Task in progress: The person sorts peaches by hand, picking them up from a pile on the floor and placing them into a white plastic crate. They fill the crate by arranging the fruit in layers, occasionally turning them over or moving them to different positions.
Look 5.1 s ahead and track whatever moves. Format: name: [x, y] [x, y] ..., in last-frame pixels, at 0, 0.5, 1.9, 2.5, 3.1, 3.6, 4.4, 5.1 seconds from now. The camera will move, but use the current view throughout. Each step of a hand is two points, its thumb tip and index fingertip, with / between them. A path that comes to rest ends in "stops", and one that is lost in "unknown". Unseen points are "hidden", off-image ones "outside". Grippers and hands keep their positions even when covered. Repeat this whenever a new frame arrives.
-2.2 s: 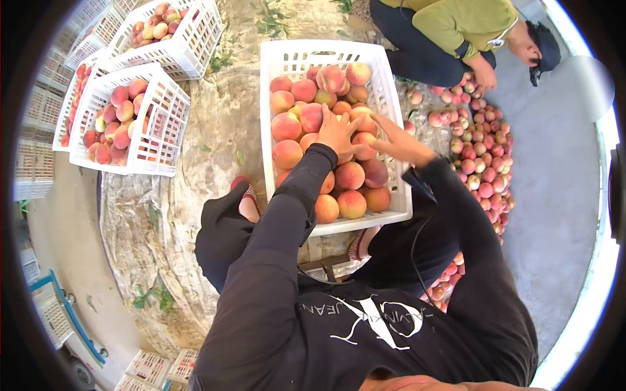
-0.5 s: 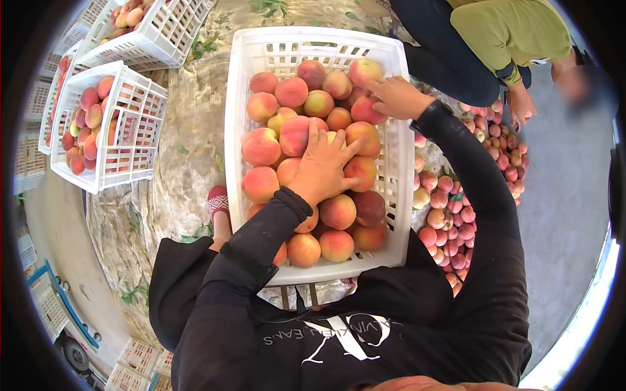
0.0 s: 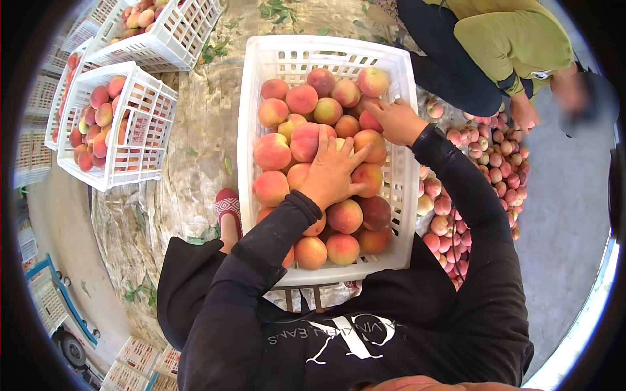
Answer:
pink-red peach with yellow patch: [373, 82] [367, 80] [366, 82] [355, 81] [347, 115] [345, 122] [346, 125] [350, 114]
left hand: [363, 184]/[370, 143] [365, 184]/[368, 145] [379, 153]/[369, 112] [379, 153]/[368, 112] [377, 153]/[368, 118] [308, 101]/[316, 78] [345, 150]/[355, 107] [372, 163]/[378, 121]
right hand: [382, 125]/[368, 105] [366, 85]/[360, 70] [368, 89]/[365, 71] [350, 84]/[349, 72] [354, 112]/[345, 99] [351, 124]/[339, 100] [356, 124]/[345, 100] [357, 111]/[352, 94]

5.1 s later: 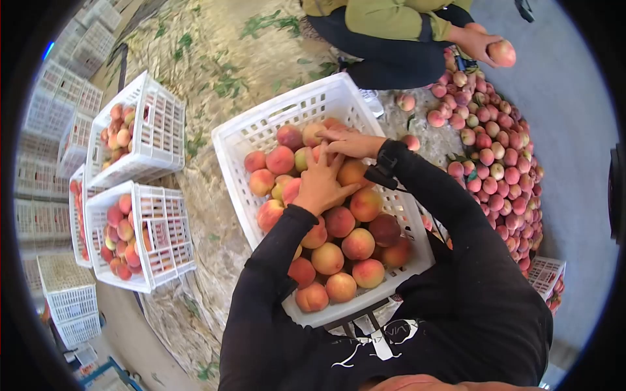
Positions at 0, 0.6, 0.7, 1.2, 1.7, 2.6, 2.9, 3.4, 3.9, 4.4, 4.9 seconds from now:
large pink and cream peach: [314, 134] [314, 134] [314, 134] [314, 134] [314, 134] [302, 135] [299, 127] [286, 140] [273, 169] [271, 180] [287, 161]
left hand: [358, 188]/[346, 149] [360, 188]/[339, 151] [359, 189]/[340, 151] [359, 188]/[339, 152] [359, 187]/[346, 147] [356, 186]/[340, 151] [353, 186]/[337, 156] [356, 186]/[338, 149] [354, 185]/[340, 161] [352, 181]/[337, 156] [352, 182]/[333, 157]
right hand: [326, 150]/[317, 135] [329, 142]/[328, 147] [329, 140]/[325, 138] [326, 143]/[325, 140] [414, 104]/[405, 93] [297, 151]/[279, 130] [273, 129]/[277, 135] [272, 131]/[267, 138] [266, 179]/[253, 162] [256, 182]/[266, 170] [280, 176]/[264, 150]

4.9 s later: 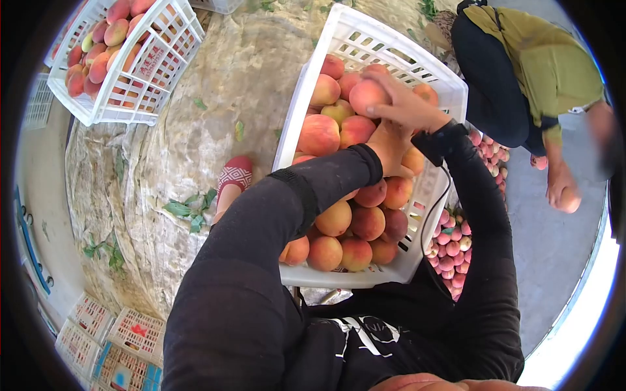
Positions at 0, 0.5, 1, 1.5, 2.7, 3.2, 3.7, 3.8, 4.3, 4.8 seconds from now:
large pink and cream peach: [369, 97] [373, 99] [374, 97] [386, 101] stops
pale yellow peach: hidden hidden [409, 79] [409, 79] hidden [404, 76] [397, 62] [381, 64] [338, 62] [338, 58]
orange-pink peach: [424, 96] [424, 96] [424, 96] [432, 100] [442, 100] stops
left hand: [410, 167]/[413, 134] [407, 169]/[410, 136] [385, 149]/[398, 131] [375, 132]/[395, 99] [377, 131]/[386, 95] [379, 133]/[392, 99] [379, 133]/[390, 98] [378, 134]/[386, 99] [378, 135]/[379, 103] [368, 124]/[387, 96]
right hand: [369, 106]/[368, 68] [370, 110]/[373, 79] [386, 101]/[380, 79] [427, 103]/[433, 82] [376, 71]/[364, 63] [396, 89]/[410, 62] [411, 37]/[380, 41] [394, 34]/[370, 41] [351, 57]/[346, 49] [429, 60]/[420, 51]

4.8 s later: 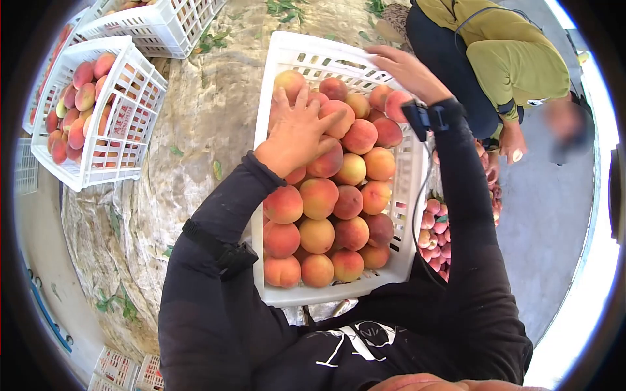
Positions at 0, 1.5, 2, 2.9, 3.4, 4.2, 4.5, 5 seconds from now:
deep red peach: [333, 90] [323, 84] [343, 75] [334, 89] [334, 89] [322, 79] stops
cream blushed peach: [357, 106] [357, 106] [357, 106] [357, 106] [357, 106] [355, 100] [355, 98] [359, 91]
left hand: [329, 142]/[341, 110] [309, 93]/[310, 60] [318, 132]/[324, 99] [319, 135]/[324, 104] [322, 133]/[331, 102] [318, 133]/[326, 103] stops
right hand: [374, 63]/[366, 56] [322, 90]/[329, 67] [347, 72]/[341, 64] outside [443, 172]/[433, 155] [326, 98]/[326, 64] [349, 84]/[342, 65] [358, 82]/[357, 81]

